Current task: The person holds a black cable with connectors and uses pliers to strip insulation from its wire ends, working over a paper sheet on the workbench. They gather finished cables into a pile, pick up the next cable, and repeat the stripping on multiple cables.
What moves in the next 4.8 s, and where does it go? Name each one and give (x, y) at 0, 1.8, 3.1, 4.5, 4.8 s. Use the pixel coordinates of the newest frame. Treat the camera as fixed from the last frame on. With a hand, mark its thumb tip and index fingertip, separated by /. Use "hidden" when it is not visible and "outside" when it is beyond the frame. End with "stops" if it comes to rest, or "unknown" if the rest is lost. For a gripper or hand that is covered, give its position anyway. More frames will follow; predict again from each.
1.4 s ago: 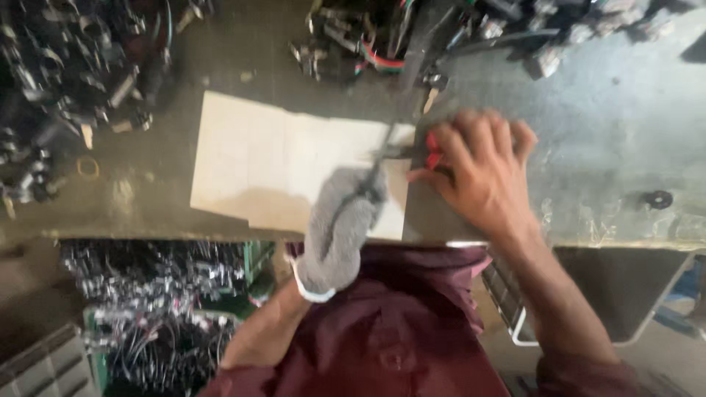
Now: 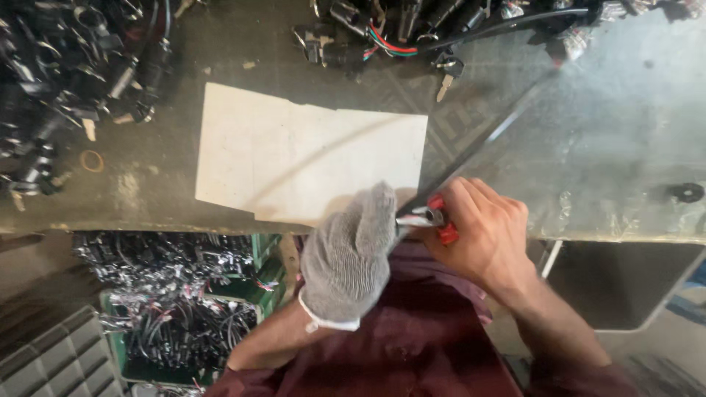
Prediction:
red and yellow needle-nose pliers: (437, 218) (432, 143) stops
black cable with key switch: hidden hidden (342, 194) (266, 226) (282, 186)
left hand: (395, 226)/(378, 189) (305, 148)/(243, 82) (354, 213)/(381, 179) (401, 231)/(382, 216) (418, 229)/(394, 206)
right hand: (423, 214)/(442, 198) outside (405, 232)/(414, 219) (421, 213)/(414, 189) (430, 217)/(421, 190)

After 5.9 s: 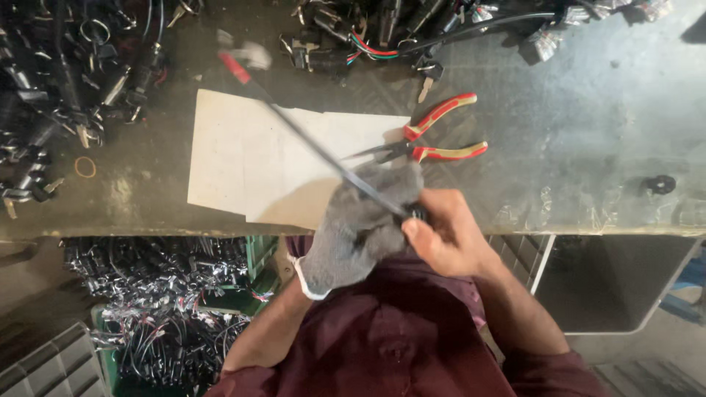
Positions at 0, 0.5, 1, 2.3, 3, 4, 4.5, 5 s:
red and yellow needle-nose pliers: (416, 144) (416, 144) (416, 144) (421, 209) (424, 215) (436, 142) stops
black cable with key switch: (325, 158) (281, 241) (312, 110) (429, 108) (487, 121) (256, 57) (125, 21) (125, 21)
black cable with key switch: hidden hidden hidden hidden hidden hidden (478, 158) (421, 176)
left hand: (405, 236)/(407, 191) (398, 270)/(408, 246) (354, 187)/(361, 155) (395, 232)/(362, 180) (394, 255)/(394, 203) (235, 131)/(137, 71) (370, 229)/(319, 166) (395, 224)/(392, 199)
right hand: (408, 219)/(397, 210) (408, 262)/(375, 242) (383, 218)/(417, 142) (400, 206)/(416, 187) (404, 214)/(416, 200) unknown

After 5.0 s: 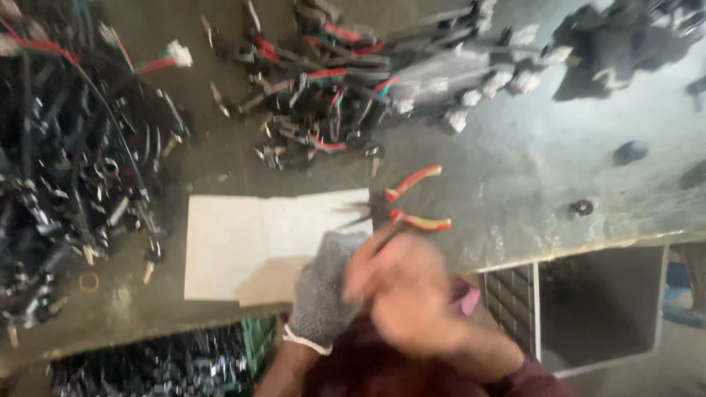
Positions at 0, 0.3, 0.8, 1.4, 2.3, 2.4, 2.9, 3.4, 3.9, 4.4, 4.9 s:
red and yellow needle-nose pliers: (393, 206) (393, 206) (393, 206) (393, 206) (393, 206) (393, 206) (393, 206) (393, 206) (395, 211) (389, 257) (390, 260)
black cable with key switch: (386, 237) (320, 298) (405, 316) (307, 203) (269, 235) (282, 208) (270, 244) (306, 226) (326, 179) (406, 207) (389, 195)
left hand: (376, 283)/(369, 261) (297, 298)/(313, 276) (424, 344)/(425, 340) (331, 261)/(338, 234) (363, 280)/(353, 249) (363, 279)/(355, 245) (368, 290)/(371, 251) (354, 276)/(357, 267) (332, 267)/(337, 249) (379, 306)/(368, 255) (378, 306)/(345, 246)
right hand: (374, 283)/(362, 284) (356, 321)/(355, 298) (502, 347)/(425, 334) (367, 258)/(357, 225) (376, 281)/(364, 250) (376, 272)/(362, 251) (373, 277)/(354, 272) (363, 280)/(349, 263) (388, 236)/(405, 193) (378, 260)/(383, 242) (383, 265)/(392, 242)

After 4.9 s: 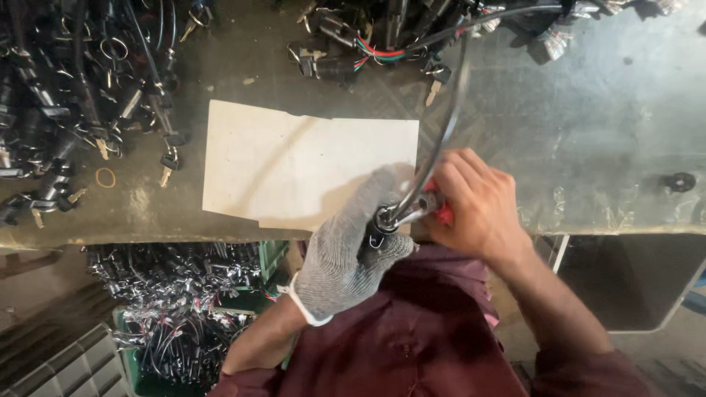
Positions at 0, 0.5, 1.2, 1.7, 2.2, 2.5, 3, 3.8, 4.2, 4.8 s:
red and yellow needle-nose pliers: (435, 204) (438, 216) (425, 218) (430, 174) (444, 148) stops
black cable with key switch: (449, 127) (450, 116) (494, 211) (325, 196) hidden hidden hidden hidden hidden hidden
black cable with key switch: hidden hidden hidden hidden hidden (467, 103) (318, 308) (467, 330) (364, 269) (277, 219)
left hand: (410, 251)/(385, 180) (398, 226)/(388, 183) (413, 276)/(423, 212) (326, 200)/(287, 156) (325, 151)/(285, 86) (420, 258)/(431, 253) (401, 222)/(421, 202) (486, 347)/(484, 311) (396, 262)/(409, 263) (394, 231)/(381, 210)
right hand: (420, 207)/(438, 185) (433, 215)/(443, 204) (396, 217)/(422, 200) (412, 192)/(437, 152) (440, 76)/(418, 55) (439, 174)/(464, 140) (366, 294)/(352, 276) (525, 385)/(515, 323) (550, 210)/(541, 148) (413, 217)/(403, 190)

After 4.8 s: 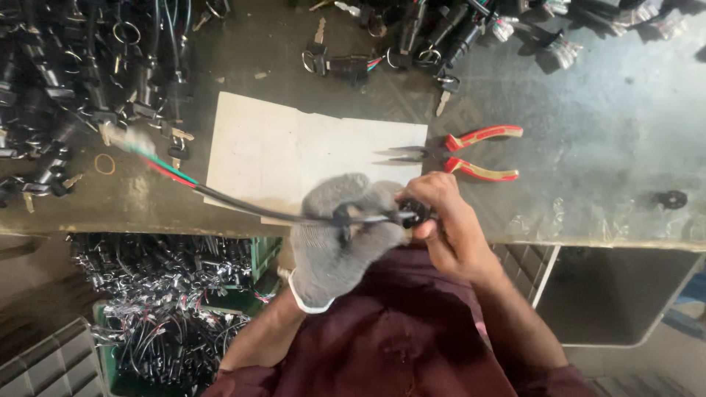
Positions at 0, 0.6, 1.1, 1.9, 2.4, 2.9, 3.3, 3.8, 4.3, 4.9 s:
red and yellow needle-nose pliers: (450, 154) (450, 154) (450, 154) (450, 154) (450, 154) (500, 181) (433, 223) (432, 217) (439, 222) (432, 223)
black cable with key switch: (281, 216) (295, 178) (316, 151) (280, 225) (324, 111) (415, 121) (480, 156) (433, 126) (440, 125) (450, 123)
left hand: (397, 234)/(385, 213) (405, 231)/(382, 179) (396, 224)/(375, 173) (395, 259)/(395, 243) (358, 196)/(371, 171) (385, 224)/(406, 202) (394, 248)/(399, 190) (410, 256)/(390, 188) (408, 243)/(384, 194) (406, 254)/(397, 190)
right hand: (417, 222)/(408, 194) (408, 225)/(407, 192) (410, 220)/(400, 210) (390, 256)/(359, 226) (387, 229)/(419, 171) (458, 197)/(460, 182) (402, 215)/(430, 204) (425, 222)/(430, 194) (431, 217)/(451, 211) (410, 223)/(434, 211)

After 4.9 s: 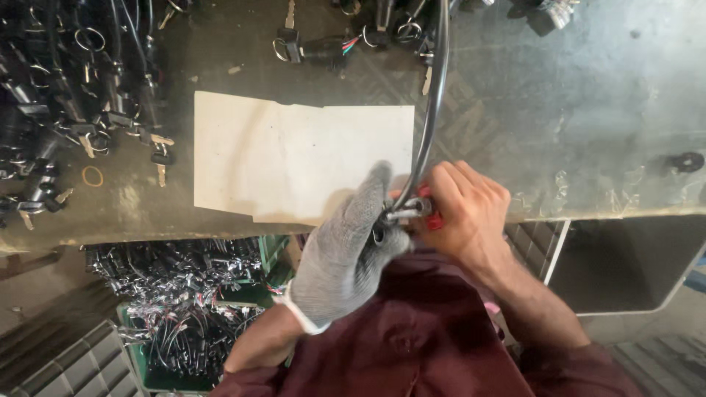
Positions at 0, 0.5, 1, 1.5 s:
red and yellow needle-nose pliers: (427, 206) (422, 206) (429, 208) (439, 217)
black cable with key switch: (436, 99) (456, 126) (470, 203) (525, 238)
left hand: (400, 242)/(384, 176) (401, 242)/(385, 168) (389, 236)/(396, 209) (402, 259)/(409, 235)
right hand: (407, 208)/(429, 193) (411, 214)/(418, 191) (398, 191)/(421, 182) (395, 206)/(439, 194)

